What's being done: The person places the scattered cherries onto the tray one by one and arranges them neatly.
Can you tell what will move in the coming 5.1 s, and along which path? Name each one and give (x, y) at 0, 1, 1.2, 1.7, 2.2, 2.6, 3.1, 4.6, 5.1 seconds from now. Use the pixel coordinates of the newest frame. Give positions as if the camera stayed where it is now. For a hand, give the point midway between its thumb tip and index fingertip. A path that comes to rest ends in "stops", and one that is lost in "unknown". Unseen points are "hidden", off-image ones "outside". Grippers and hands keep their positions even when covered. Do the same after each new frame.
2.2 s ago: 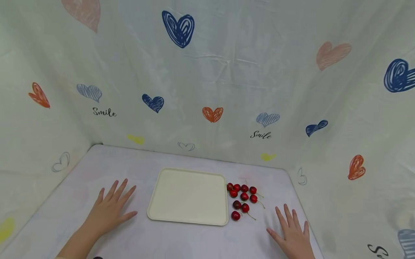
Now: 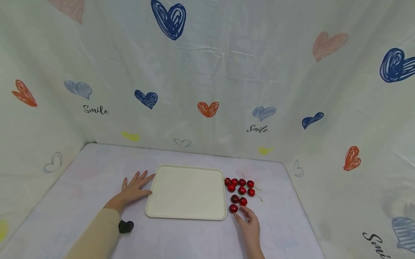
red cherry: (233, 209) (233, 205) (234, 203) (218, 195) (193, 188) (179, 182) (167, 174) (162, 172) (162, 173)
right hand: (237, 212) (233, 207) (233, 205) (217, 197) (190, 189) (177, 185) (164, 177) (159, 174) (159, 176)

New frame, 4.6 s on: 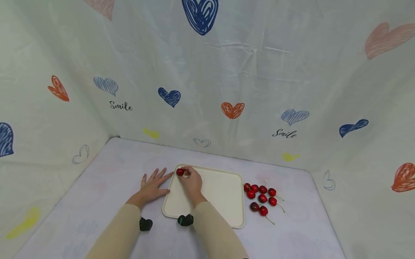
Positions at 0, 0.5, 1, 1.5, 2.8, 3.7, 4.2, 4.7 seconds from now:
right hand: (177, 174) (177, 175) (177, 175) (186, 178) (246, 214) (264, 211) stops

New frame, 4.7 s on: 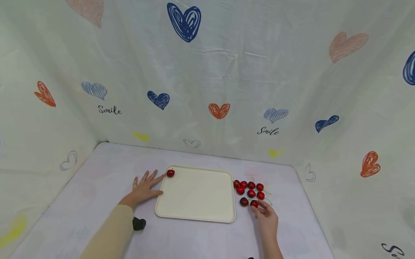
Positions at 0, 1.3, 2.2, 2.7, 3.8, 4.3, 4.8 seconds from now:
red cherry: (254, 204) (218, 189) (196, 180) (190, 175) (182, 177) stops
right hand: (255, 205) (217, 188) (193, 179) (185, 176) (177, 179) stops

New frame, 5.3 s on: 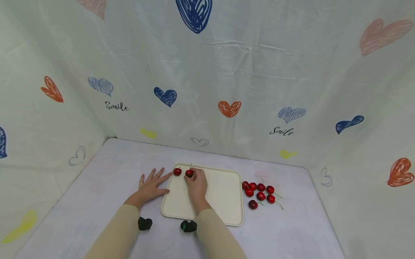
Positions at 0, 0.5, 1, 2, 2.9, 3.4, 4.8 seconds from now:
right hand: (185, 174) (184, 174) (184, 174) (195, 178) (240, 201) (255, 206) (253, 205)

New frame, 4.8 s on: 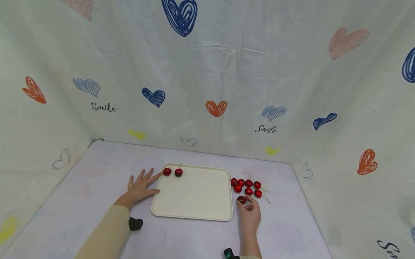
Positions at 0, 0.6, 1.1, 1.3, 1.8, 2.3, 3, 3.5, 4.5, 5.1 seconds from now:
dark red cherry: (241, 200) (239, 198) (227, 193) (222, 193) (205, 193) (196, 190) (189, 175) stops
right hand: (241, 200) (239, 199) (226, 195) (220, 195) (203, 196) (193, 192) (187, 178) (187, 175) stops

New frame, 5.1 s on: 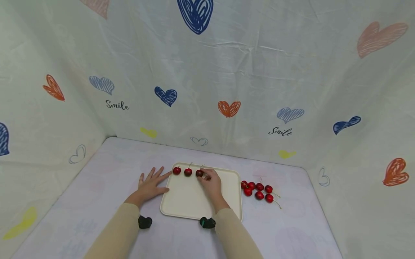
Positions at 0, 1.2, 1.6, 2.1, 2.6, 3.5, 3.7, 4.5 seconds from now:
right hand: (197, 175) (224, 185) (241, 193) (261, 196) (260, 196) (257, 198) (256, 198) (254, 193)

